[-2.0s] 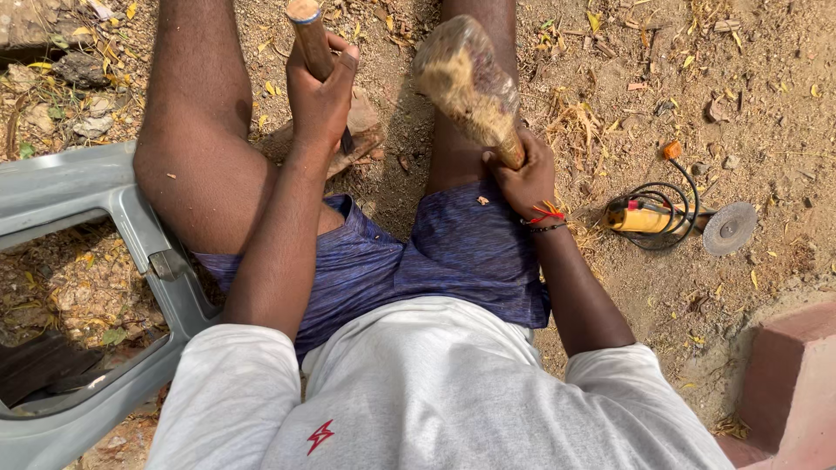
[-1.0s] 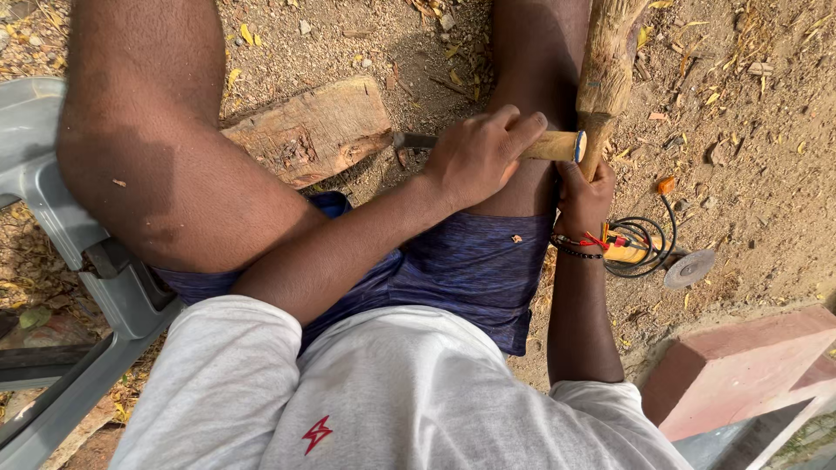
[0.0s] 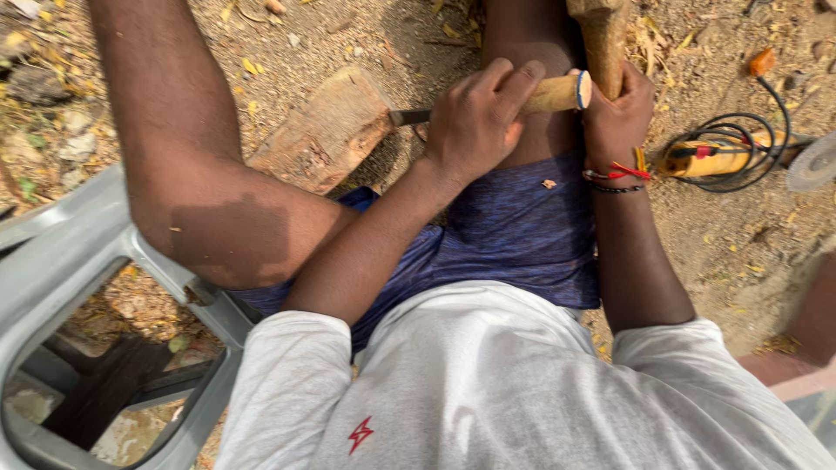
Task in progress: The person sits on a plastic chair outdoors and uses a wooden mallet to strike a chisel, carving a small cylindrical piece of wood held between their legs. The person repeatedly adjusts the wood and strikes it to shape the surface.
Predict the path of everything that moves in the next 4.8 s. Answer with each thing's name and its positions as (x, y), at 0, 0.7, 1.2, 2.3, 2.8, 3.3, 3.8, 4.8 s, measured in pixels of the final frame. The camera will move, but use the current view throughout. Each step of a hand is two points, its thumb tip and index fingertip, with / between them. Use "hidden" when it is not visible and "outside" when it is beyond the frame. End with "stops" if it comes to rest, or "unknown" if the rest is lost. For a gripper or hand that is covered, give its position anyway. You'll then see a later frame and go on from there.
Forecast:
wooden-handled chisel: (503, 103) (496, 104) (494, 110) (492, 107) (494, 109) (493, 106) (487, 89) (478, 38)
wooden mallet: (601, 23) outside outside (657, 7) (646, 11) (701, 30) (782, 73) (767, 19)
left hand: (522, 108)/(534, 67) (520, 116)/(533, 78) (519, 119)/(532, 91) (521, 117)/(532, 85) (521, 116)/(535, 86) (516, 113)/(530, 83) (514, 92)/(520, 70) (501, 32)/outside
right hand: (576, 72)/(586, 77) (582, 74)/(587, 81) (594, 78)/(596, 92) (590, 83)/(592, 91) (585, 83)/(590, 87) (616, 98)/(615, 102) (639, 109)/(653, 102) (651, 59)/(666, 65)

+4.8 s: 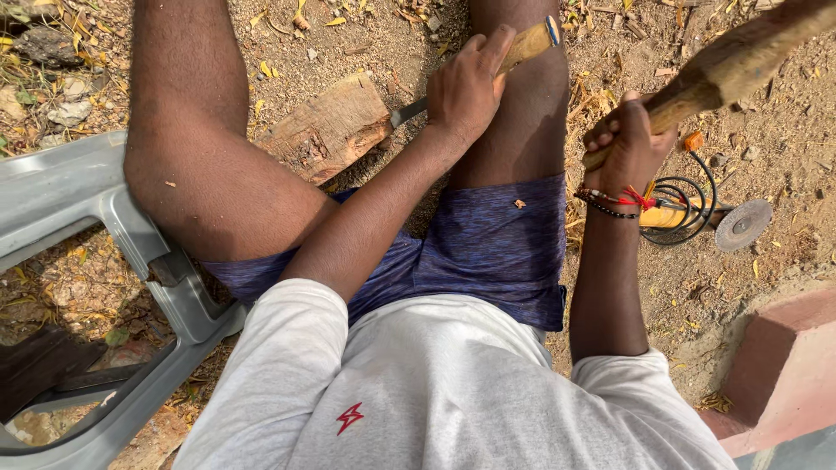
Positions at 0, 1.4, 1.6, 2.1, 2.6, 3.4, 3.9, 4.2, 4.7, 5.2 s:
wooden-handled chisel: (481, 72) (488, 57) (464, 65) (437, 48) (455, 44) (455, 49) (452, 41) (446, 46) (446, 46) (438, 48)
wooden mallet: (718, 73) (601, 34) (568, 45) (582, 62) (686, 90) (562, 57) (571, 65) (635, 103) (624, 88) (538, 65)
left hand: (500, 69)/(506, 32) (516, 75)/(501, 46) (496, 82)/(475, 61) (471, 58)/outside (462, 22)/(456, 71) (475, 39)/(454, 71) (465, 26)/(450, 61) (463, 31)/(446, 66) (465, 29)/(449, 65) (457, 33)/(447, 63)
right hand: (628, 98)/(640, 106) (562, 99)/(595, 89) (534, 121)/(562, 103) (541, 119)/(553, 119) (660, 66)/(657, 73) (544, 119)/(580, 88) (555, 116)/(586, 90) (617, 73)/(629, 82) (593, 71)/(616, 71) (534, 127)/(561, 100)

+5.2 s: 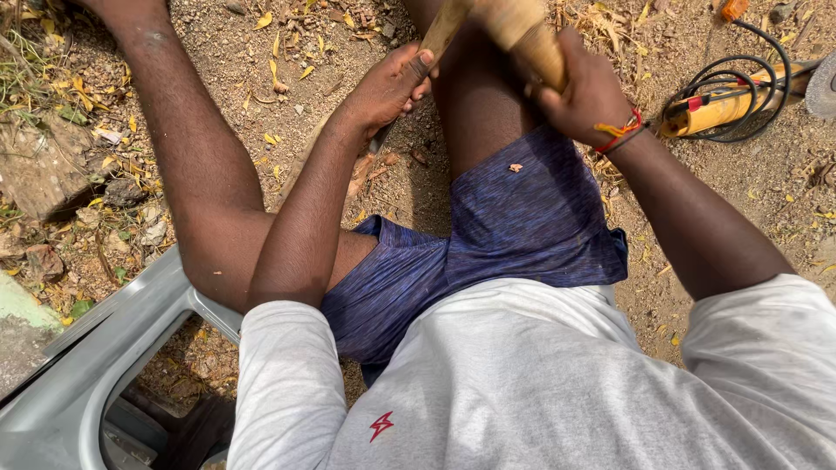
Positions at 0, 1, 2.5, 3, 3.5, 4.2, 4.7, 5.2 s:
wooden-handled chisel: (418, 68) (335, 141) (357, 95) (356, 107) (345, 118) (327, 133) (374, 157) (368, 144)
wooden mallet: (522, 29) (550, 23) hidden (567, 29) (391, 87) (527, 17) outside (428, 54)
piece of wood: (359, 172) (347, 189) (339, 193) stops
left hand: (428, 49)/(433, 74) (375, 145)/(362, 151) (394, 79)/(378, 92) (404, 92)/(389, 108) (406, 115)/(395, 113) (354, 110)/(357, 114) (407, 135)/(399, 140) (400, 118)/(390, 111)
right hand: (544, 89)/(560, 51) (534, 89)/(550, 67) unknown

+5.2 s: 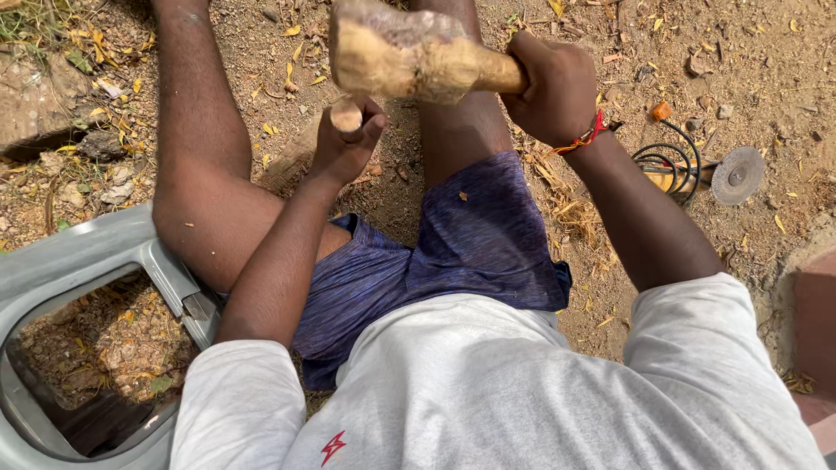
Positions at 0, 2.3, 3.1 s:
wooden-handled chisel: (349, 131) hidden (307, 104)
wooden mallet: (418, 60) (501, 72) (497, 81)
piece of wood: (303, 170) (303, 170) (330, 164)
right hand: (485, 77)/(509, 64) (478, 73)/(487, 89) (472, 85)/(486, 97)

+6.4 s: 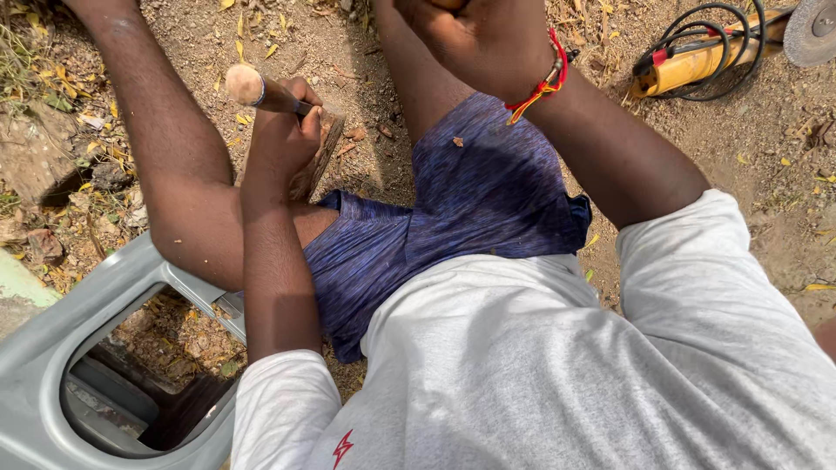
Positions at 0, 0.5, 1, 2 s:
wooden-handled chisel: (281, 99) (258, 78) (238, 60) (291, 79)
wooden mallet: (447, 5) hidden hidden (490, 17)
left hand: (316, 107)/(312, 103) (304, 103)/(294, 94) (310, 116)/(296, 96) (319, 98)/(315, 100)

